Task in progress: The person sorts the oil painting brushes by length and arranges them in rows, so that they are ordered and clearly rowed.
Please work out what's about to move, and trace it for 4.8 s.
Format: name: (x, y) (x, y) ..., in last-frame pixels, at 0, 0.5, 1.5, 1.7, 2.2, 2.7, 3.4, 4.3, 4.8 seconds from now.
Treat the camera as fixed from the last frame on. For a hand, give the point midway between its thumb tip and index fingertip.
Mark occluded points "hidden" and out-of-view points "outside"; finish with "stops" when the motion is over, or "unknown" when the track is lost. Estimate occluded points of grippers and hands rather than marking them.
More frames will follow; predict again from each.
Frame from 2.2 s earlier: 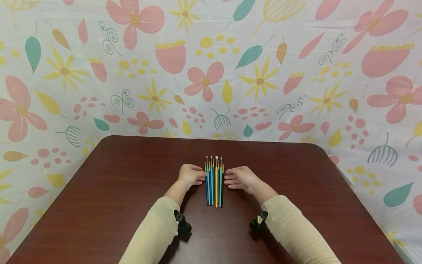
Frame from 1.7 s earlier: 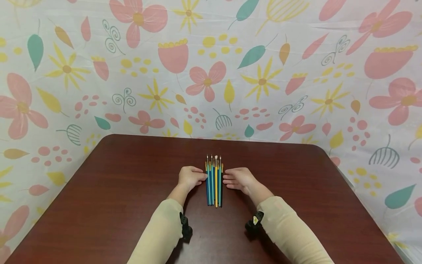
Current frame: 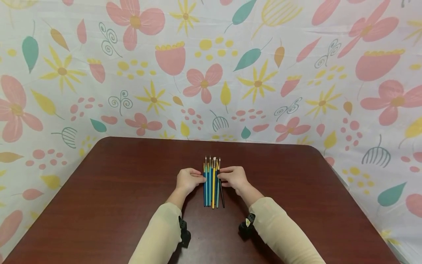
black paintbrush: (221, 186) (227, 177) (246, 166) (248, 165) (253, 163) (254, 161) stops
right hand: (225, 172) (233, 165) (253, 157) (256, 156) (261, 155) (262, 153) (262, 154) (261, 152) (261, 149)

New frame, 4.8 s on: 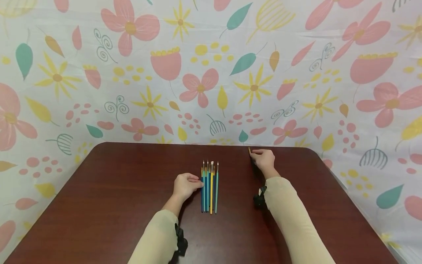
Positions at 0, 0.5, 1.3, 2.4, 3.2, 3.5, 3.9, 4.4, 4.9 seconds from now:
right hand: (259, 153) (253, 155) (239, 162) (228, 165) (224, 165) (223, 165) stops

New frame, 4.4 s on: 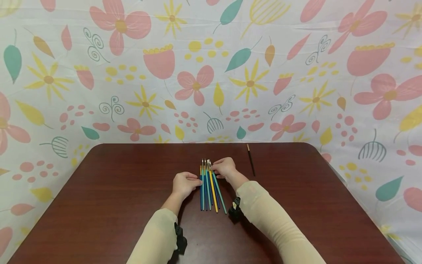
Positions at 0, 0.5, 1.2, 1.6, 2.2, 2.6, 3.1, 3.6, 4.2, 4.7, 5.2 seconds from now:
long teal paintbrush: (218, 188) (220, 188) (229, 188) (237, 188) (249, 197) (255, 201) (261, 204) stops
right hand: (218, 165) (220, 165) (233, 162) (243, 162) (254, 170) (258, 175) (263, 178) (264, 181) (263, 183) (264, 181) (263, 175)

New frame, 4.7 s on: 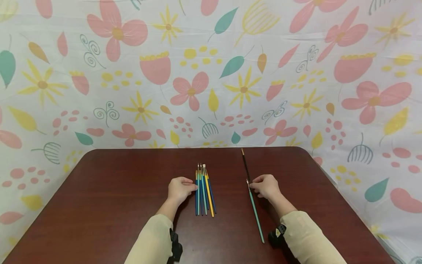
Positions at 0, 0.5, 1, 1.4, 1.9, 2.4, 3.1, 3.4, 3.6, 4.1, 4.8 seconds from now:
long teal paintbrush: (255, 209) (248, 184) stops
right hand: (258, 184) (258, 178) (251, 173) (245, 169) (236, 168) (225, 168) (217, 168) (217, 169) (216, 170) (212, 175) (215, 174)

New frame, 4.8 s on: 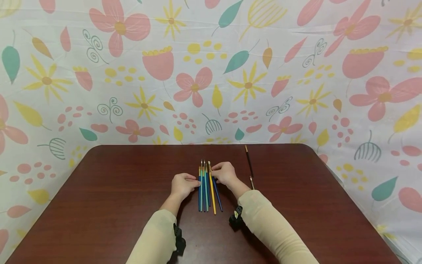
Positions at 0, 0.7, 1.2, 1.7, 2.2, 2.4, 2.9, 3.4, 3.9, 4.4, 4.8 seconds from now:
dark blue paintbrush: (216, 189) (220, 187) (226, 183) (233, 178) (240, 173) (243, 171) (248, 167) (253, 163) stops
right hand: (218, 171) (223, 167) (229, 163) (237, 160) (245, 155) (248, 153) (253, 149) (258, 147) stops

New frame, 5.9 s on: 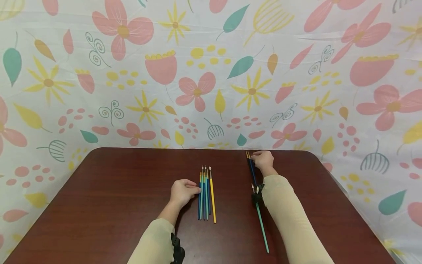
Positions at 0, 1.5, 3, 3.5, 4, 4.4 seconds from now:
right hand: (259, 155) (249, 157) (223, 164) (218, 169) (217, 172) (218, 173)

